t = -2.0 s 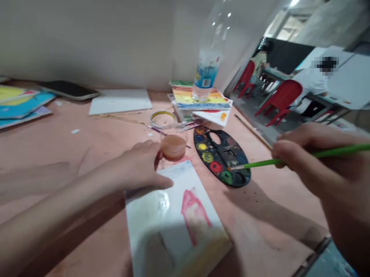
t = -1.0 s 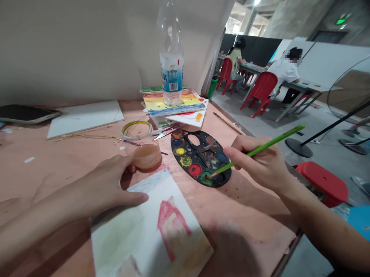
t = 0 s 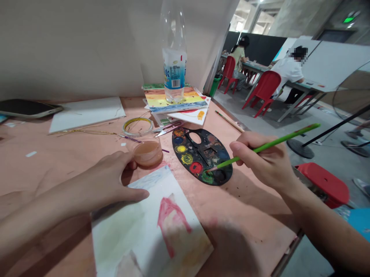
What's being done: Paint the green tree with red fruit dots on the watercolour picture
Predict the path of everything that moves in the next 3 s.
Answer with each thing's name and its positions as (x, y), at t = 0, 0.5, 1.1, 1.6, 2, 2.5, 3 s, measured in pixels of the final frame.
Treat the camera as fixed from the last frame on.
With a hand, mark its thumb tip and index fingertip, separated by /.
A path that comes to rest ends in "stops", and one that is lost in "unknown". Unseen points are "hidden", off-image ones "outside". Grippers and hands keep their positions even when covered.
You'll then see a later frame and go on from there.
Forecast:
green-handled paintbrush: (263, 148) (266, 149) (158, 207) (150, 220) (133, 252) (126, 260) (131, 243)
right hand: (230, 145)/(241, 165) (246, 129)/(257, 152) (103, 228)/(147, 239) (116, 229)/(148, 242) (101, 254)/(140, 262) (89, 275)/(135, 268) (111, 253)/(126, 259)

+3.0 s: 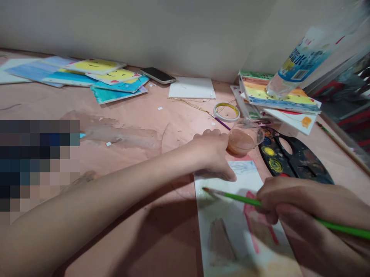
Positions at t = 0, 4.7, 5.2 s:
green-handled paintbrush: (286, 212) (317, 219) hidden
left hand: (236, 182)/(225, 146) (234, 175)/(224, 148) (233, 173)/(224, 148)
right hand: (272, 208)/(261, 218) (299, 216)/(322, 240) unknown

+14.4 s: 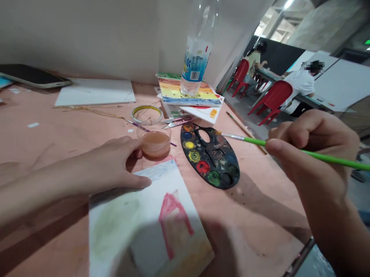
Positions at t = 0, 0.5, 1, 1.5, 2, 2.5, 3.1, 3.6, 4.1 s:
green-handled paintbrush: (298, 152) (283, 159) (277, 165) (278, 163) (280, 162) (281, 164) (279, 168) (199, 205) (150, 210)
right hand: (261, 145)/(293, 150) (227, 157)/(247, 170) (221, 162)/(245, 178) (222, 161)/(244, 177) (224, 162)/(248, 179) (225, 164)/(252, 179) (223, 165)/(246, 181) (138, 217)/(170, 222) (88, 217)/(140, 224)

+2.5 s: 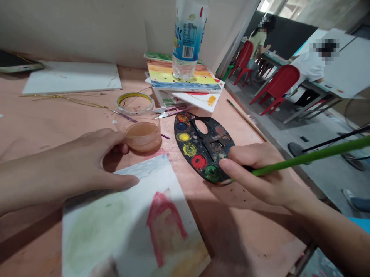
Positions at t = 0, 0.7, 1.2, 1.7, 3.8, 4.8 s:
green-handled paintbrush: (295, 162) (293, 166) hidden (112, 233) (139, 232) hidden
right hand: (222, 160)/(255, 178) (220, 161)/(247, 180) unknown

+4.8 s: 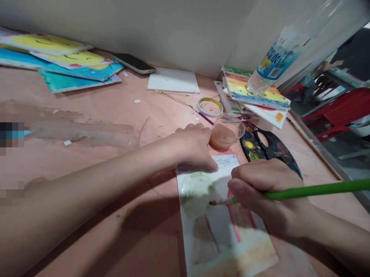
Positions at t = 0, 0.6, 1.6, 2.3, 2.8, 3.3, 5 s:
green-handled paintbrush: (292, 193) (285, 192) (272, 211) (273, 208) (277, 219) (283, 223) (281, 190)
right hand: (224, 186)/(263, 206) (221, 170)/(242, 193) (207, 196)/(228, 214) (209, 199)/(239, 215) (213, 208)/(247, 219) (219, 210)/(258, 227) (217, 171)/(236, 194)

